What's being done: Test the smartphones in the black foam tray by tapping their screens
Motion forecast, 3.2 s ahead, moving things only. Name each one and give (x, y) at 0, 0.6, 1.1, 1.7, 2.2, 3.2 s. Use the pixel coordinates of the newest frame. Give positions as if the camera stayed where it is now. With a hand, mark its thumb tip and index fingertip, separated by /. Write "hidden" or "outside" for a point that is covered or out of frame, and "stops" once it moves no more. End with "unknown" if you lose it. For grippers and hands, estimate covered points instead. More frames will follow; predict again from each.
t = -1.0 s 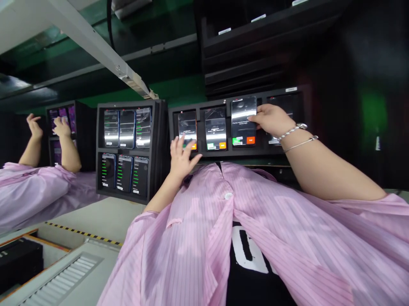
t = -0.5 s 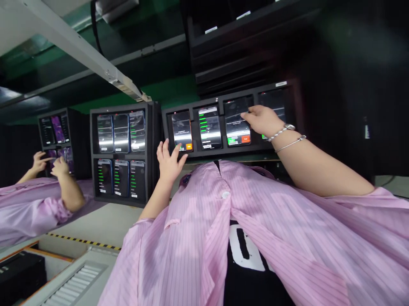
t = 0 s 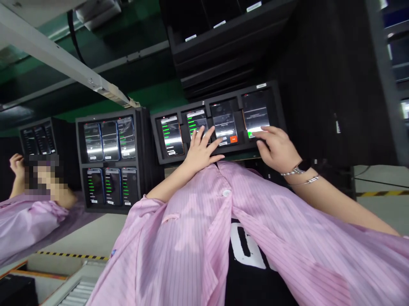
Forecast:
left hand: (222, 156)/(219, 140) (181, 158)/(174, 148) (181, 157)/(171, 147) (187, 156)/(177, 145) (198, 152)/(193, 142) (204, 156)/(194, 141)
right hand: (259, 141)/(252, 136) (241, 150)/(237, 143) (234, 149)/(232, 141) (229, 148)/(228, 138) (224, 148)/(223, 139) (219, 153)/(222, 132)

